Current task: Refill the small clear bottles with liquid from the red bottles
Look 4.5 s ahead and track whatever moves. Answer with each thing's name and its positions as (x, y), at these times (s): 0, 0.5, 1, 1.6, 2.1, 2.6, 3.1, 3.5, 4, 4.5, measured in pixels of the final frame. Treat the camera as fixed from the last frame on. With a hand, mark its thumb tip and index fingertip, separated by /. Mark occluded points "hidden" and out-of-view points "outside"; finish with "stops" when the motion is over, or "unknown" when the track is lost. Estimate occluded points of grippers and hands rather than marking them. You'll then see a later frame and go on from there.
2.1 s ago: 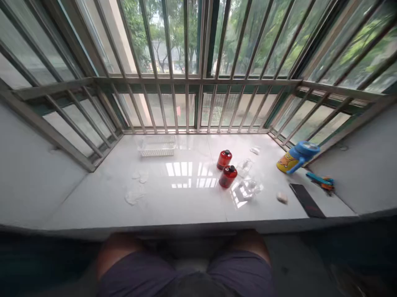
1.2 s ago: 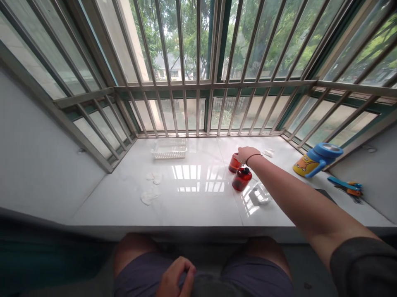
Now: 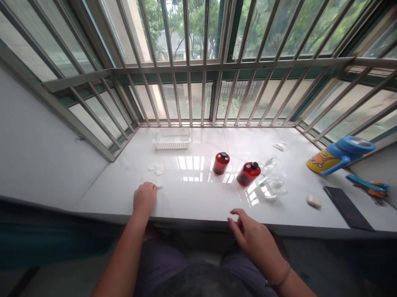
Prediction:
white wipe: (158, 186) (176, 197) (172, 199) (207, 202) (244, 207) (252, 205) (247, 194) (239, 188) (229, 182) (173, 190)
left hand: (155, 187)/(155, 190) (156, 192)/(156, 202) (153, 193)/(151, 206) stops
right hand: (231, 220)/(231, 216) (192, 233)/(187, 220) (167, 215)/(171, 195) (203, 219)/(206, 197) (243, 218)/(241, 200) (249, 213)/(255, 201) (234, 206)/(243, 195) (182, 214)/(187, 194) (219, 195)/(225, 183) (166, 208)/(171, 190)

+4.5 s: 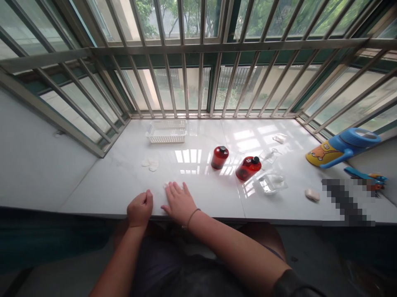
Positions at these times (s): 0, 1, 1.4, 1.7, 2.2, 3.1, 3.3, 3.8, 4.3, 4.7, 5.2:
red bottle: (219, 158) (219, 158) (219, 158) (219, 158) (220, 155) (185, 184) stops
small clear square bottle: (269, 160) (269, 160) (269, 160) (269, 160) (269, 160) (269, 160) (269, 160) (269, 159) (269, 158) (256, 131) (216, 191)
white wipe: (167, 187) (138, 191) (145, 190) stops
black bottle cap: (222, 149) (222, 149) (222, 149) (222, 149) (222, 149) (183, 179) stops
white pump dispenser top: (275, 152) (275, 152) (275, 152) (275, 152) (275, 152) hidden hidden hidden (275, 151) (268, 128) (218, 183)
left hand: (149, 192)/(147, 205) (135, 199)/(142, 205) (138, 197)/(144, 204) (141, 193)/(145, 203) (231, 160)/(219, 145) (193, 183)/(189, 175) stops
right hand: (161, 206)/(166, 187) (139, 206)/(137, 195) (199, 211)/(196, 208) (239, 220)/(237, 220) (227, 233)/(222, 227) (263, 171)/(260, 161) (253, 163)/(251, 154) (258, 170)/(252, 164) (272, 151)/(273, 150) (266, 130)/(269, 123) (220, 184)/(217, 178)

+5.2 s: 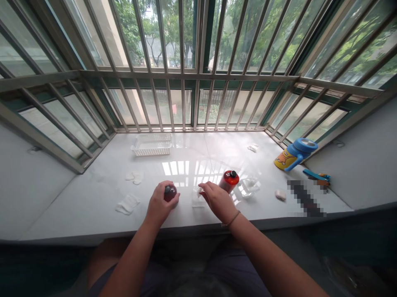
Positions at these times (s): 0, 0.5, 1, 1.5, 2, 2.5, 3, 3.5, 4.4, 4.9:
red bottle: (229, 181) (229, 181) (222, 177) (223, 177) (221, 170) (218, 161) stops
small clear square bottle: (198, 199) (199, 197) (199, 197) (199, 197) (199, 197) (199, 197) (198, 200) (213, 200) stops
small clear square bottle: (249, 186) (248, 185) (244, 174) (236, 161) stops
white pump dispenser top: (200, 191) (199, 193) (199, 193) (199, 193) (199, 193) (199, 193) (201, 197) (217, 196) stops
left hand: (176, 193)/(173, 186) (177, 192)/(173, 185) (177, 193)/(173, 185) (176, 193)/(172, 186) (176, 193)/(173, 185) (178, 193)/(173, 187) (179, 192)/(171, 186) (173, 185)/(176, 181) (180, 185)/(173, 182) (180, 185)/(170, 177)
right hand: (202, 191)/(198, 186) (234, 204)/(236, 187) (233, 197)/(229, 184) (237, 179)/(232, 171) (217, 189)/(216, 183) (208, 193)/(206, 187) (194, 204)/(201, 187) (210, 203)/(216, 191) stops

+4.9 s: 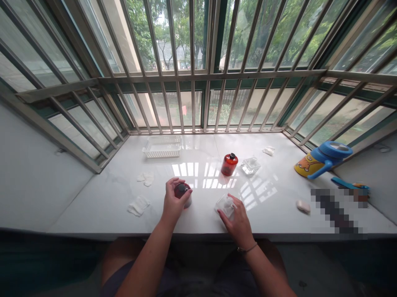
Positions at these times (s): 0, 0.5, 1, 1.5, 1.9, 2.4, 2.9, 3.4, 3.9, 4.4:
small clear square bottle: (224, 206) (224, 207) (225, 207) (225, 207) (219, 212) (213, 222) (215, 225) (223, 212) (208, 225) (212, 231)
black bottle cap: (181, 188) (179, 186) (167, 190) (156, 194) stops
white pump dispenser top: (228, 203) (228, 204) (229, 203) (229, 204) (222, 207) (219, 206) (218, 203) (230, 207) (223, 217) (230, 221)
left hand: (189, 190)/(179, 181) (185, 187)/(184, 183) (149, 192)/(155, 186) (156, 196)/(157, 193) (213, 233)/(215, 216) (223, 250)/(210, 207) (217, 245)/(207, 204) (206, 226)/(199, 203) (214, 234)/(205, 211) (219, 244)/(209, 214)
right hand: (220, 211)/(227, 199) (220, 211)/(228, 199) (220, 211)/(228, 198) (221, 211)/(228, 199) (215, 218)/(221, 203) (211, 219)/(217, 208) (224, 224)/(221, 206) (224, 213)/(229, 198) (215, 228)/(216, 214) (219, 226)/(221, 219)

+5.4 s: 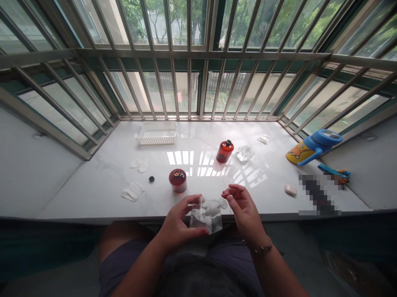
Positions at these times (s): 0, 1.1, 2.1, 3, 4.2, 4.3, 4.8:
small clear square bottle: (205, 218) (206, 217) (197, 235) (204, 220) (207, 197) (208, 195) (206, 192)
white pump dispenser top: (218, 205) (219, 201) (219, 215) (226, 201) (240, 196) (239, 196) (210, 210)
left hand: (208, 234)/(201, 199) (209, 230)/(201, 197) (193, 207)/(211, 221) (200, 223)/(199, 200) (208, 206)/(202, 187) (209, 203)/(202, 184) (203, 213)/(208, 205)
right hand: (228, 197)/(228, 188) (225, 204)/(224, 188) (218, 225)/(221, 192) (221, 205)/(230, 183) (234, 198)/(246, 184) (233, 198)/(247, 184) (210, 216)/(222, 197)

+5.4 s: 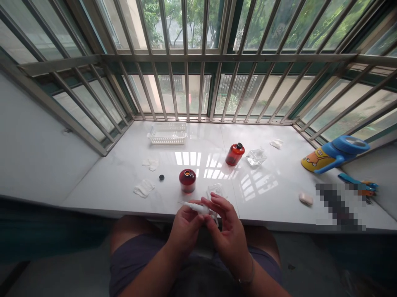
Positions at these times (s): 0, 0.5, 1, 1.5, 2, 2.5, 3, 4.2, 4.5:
red bottle: (187, 181) (187, 181) (187, 181) (187, 179) (195, 222) (214, 257) (251, 208) (229, 202) (229, 202)
small clear square bottle: (215, 191) (215, 191) (215, 191) (215, 191) (215, 191) (215, 191) (217, 194) (203, 209) (204, 210)
white pump dispenser top: (200, 209) (142, 180) (144, 185) (141, 185) stops
left hand: (203, 217)/(203, 205) (142, 184)/(141, 178) (143, 186)/(143, 177) (195, 187)/(184, 170) (190, 256)/(207, 209) (185, 249)/(222, 220) (220, 205)/(214, 185) (209, 224)/(202, 195) (210, 225)/(204, 197)
right hand: (207, 219)/(211, 199) (224, 222)/(230, 202) (226, 218)/(227, 202) (226, 220)/(225, 207) (222, 236)/(212, 206) outside/(196, 240) (236, 215)/(251, 196) (234, 205)/(230, 188) (235, 204)/(230, 189)

